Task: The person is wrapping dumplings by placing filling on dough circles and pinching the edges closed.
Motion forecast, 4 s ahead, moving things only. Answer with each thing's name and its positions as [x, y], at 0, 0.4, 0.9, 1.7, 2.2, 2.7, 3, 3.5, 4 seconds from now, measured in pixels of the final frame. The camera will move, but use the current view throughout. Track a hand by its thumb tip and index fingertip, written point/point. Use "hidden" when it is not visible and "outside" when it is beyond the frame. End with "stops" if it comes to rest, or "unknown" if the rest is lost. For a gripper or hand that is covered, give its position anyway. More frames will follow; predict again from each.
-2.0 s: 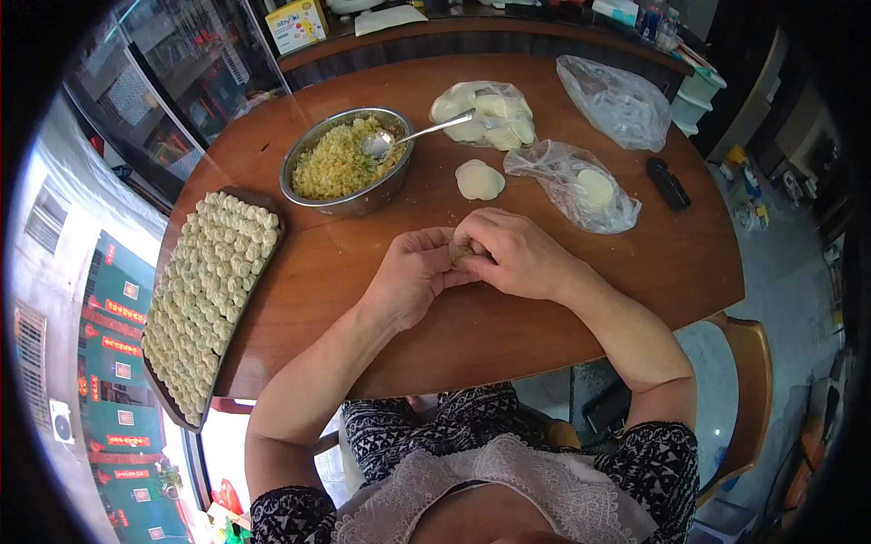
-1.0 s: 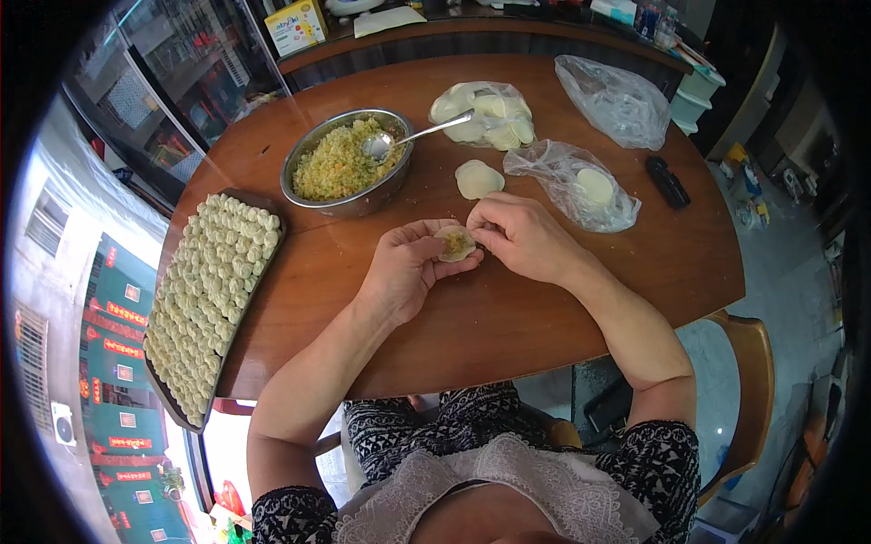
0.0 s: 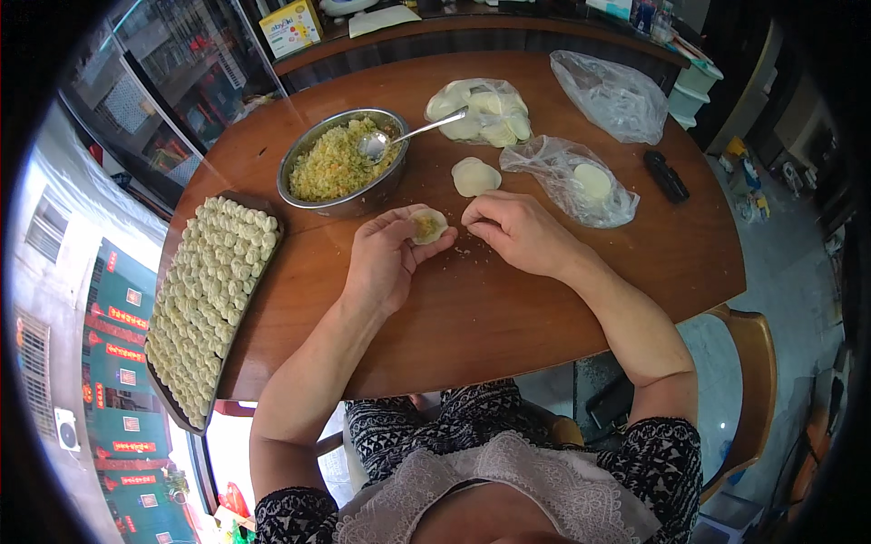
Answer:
dumpling wrapper with filling: [426, 226] [410, 217] [405, 213] stops
left hand: [413, 220]/[432, 209] [393, 210]/[413, 200] [392, 205]/[408, 198] stops
right hand: [474, 226]/[475, 221] [477, 230]/[473, 226] [501, 281]/[504, 226] [415, 274]/[436, 206] [452, 256]/[445, 237] [547, 267]/[555, 217] [506, 268]/[525, 209] [463, 273]/[460, 213] [467, 258]/[483, 235]

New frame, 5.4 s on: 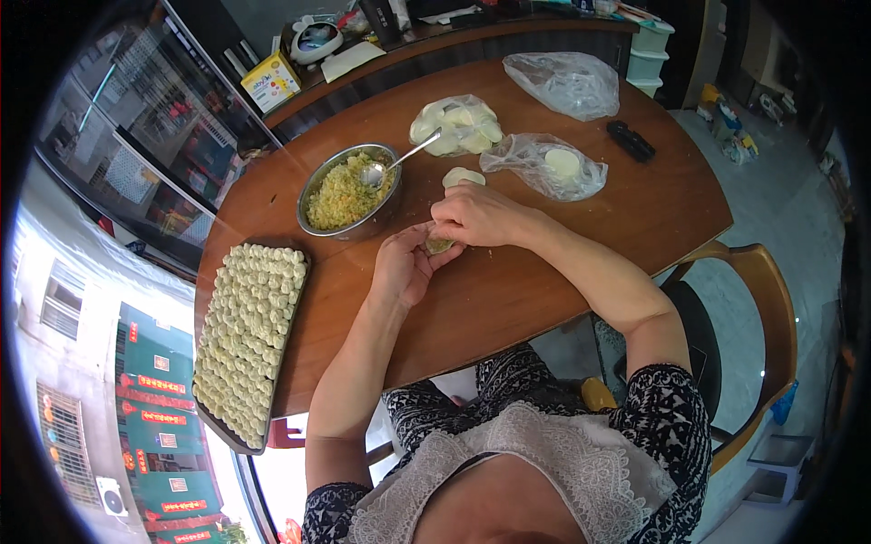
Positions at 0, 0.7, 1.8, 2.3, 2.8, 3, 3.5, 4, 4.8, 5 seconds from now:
left hand: [423, 227]/[442, 222] [428, 235]/[445, 224] [427, 241]/[440, 221] [425, 238]/[439, 221] [419, 235]/[433, 220] [420, 236]/[434, 221] [422, 239]/[434, 223] [434, 242]/[445, 228] [429, 238]/[440, 223] [422, 233]/[434, 221]
right hand: [437, 234]/[458, 228] [436, 226]/[449, 216] [445, 211]/[427, 198] [447, 207]/[434, 189] [448, 212]/[439, 202] [448, 214]/[440, 206] [458, 200]/[450, 195] [467, 192]/[459, 186] [466, 195]/[458, 187] [460, 199]/[456, 193]

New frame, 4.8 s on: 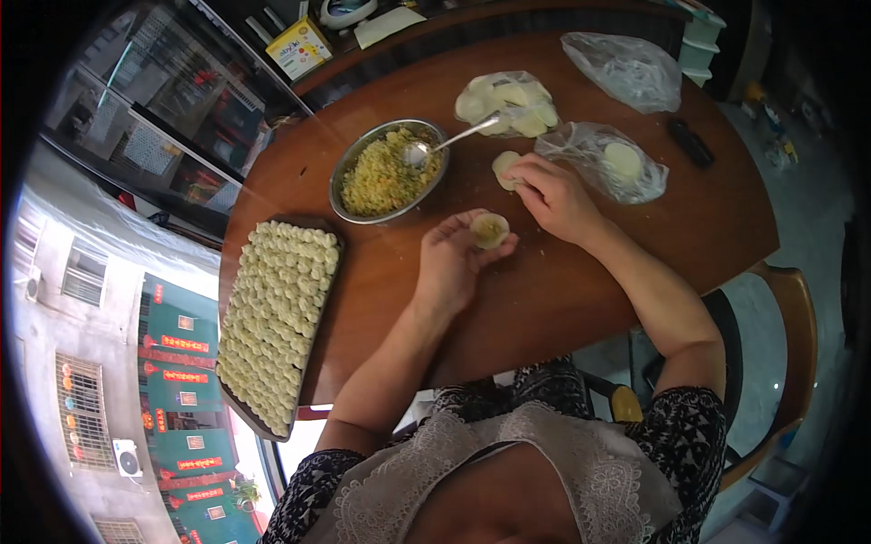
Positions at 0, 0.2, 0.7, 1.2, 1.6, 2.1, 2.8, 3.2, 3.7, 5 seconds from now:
left hand: [477, 230]/[489, 214] [468, 224]/[482, 210] [470, 222]/[491, 213] [475, 227]/[493, 216] [476, 224]/[497, 218] [482, 224]/[498, 219] [476, 224]/[496, 216] [465, 217]/[483, 209] [461, 211]/[477, 206] [482, 224]/[486, 222]
right hand: [521, 186]/[512, 177] [514, 191]/[510, 184] [501, 223]/[500, 216] [499, 223]/[496, 218] [498, 222]/[498, 217] [497, 225]/[499, 220] [497, 221]/[495, 216] [500, 206]/[501, 196] [497, 219]/[495, 210] [495, 228]/[498, 222]

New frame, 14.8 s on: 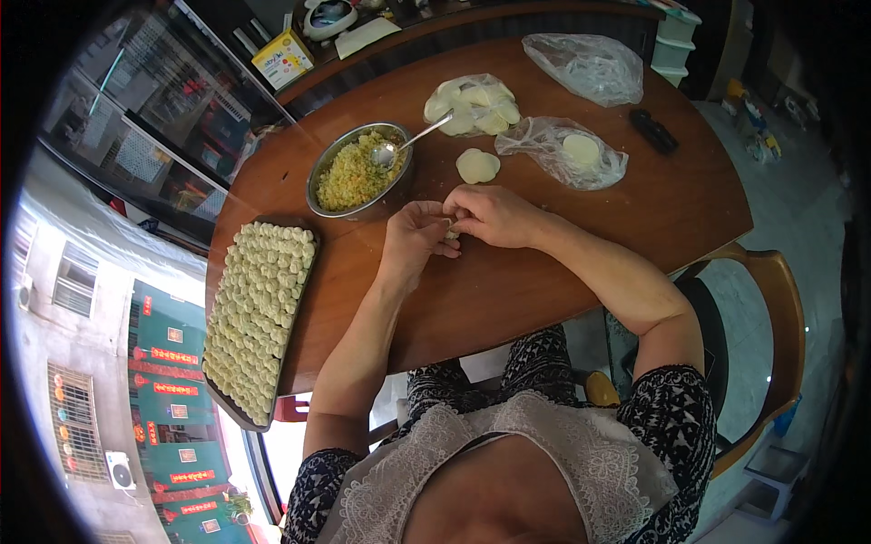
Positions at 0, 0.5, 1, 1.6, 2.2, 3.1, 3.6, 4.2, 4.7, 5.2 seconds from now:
dumpling wrapper with filling: [450, 230] [454, 218] [448, 216] [451, 222] [449, 216] [451, 222] [450, 218] [449, 216] [445, 224] [453, 210]
left hand: [447, 220]/[447, 209] [445, 215]/[448, 207] [442, 213]/[447, 206] [444, 216]/[449, 207] [441, 211]/[443, 206] [444, 215]/[443, 200] [442, 211]/[447, 207] stops
right hand: [458, 224]/[459, 215] [457, 212]/[462, 209] [457, 211]/[463, 207] [458, 216]/[461, 209] [458, 210]/[462, 206] [459, 216]/[462, 210] [458, 214]/[463, 209] [459, 213]/[462, 207] [454, 216]/[457, 210] [458, 205]/[465, 202]

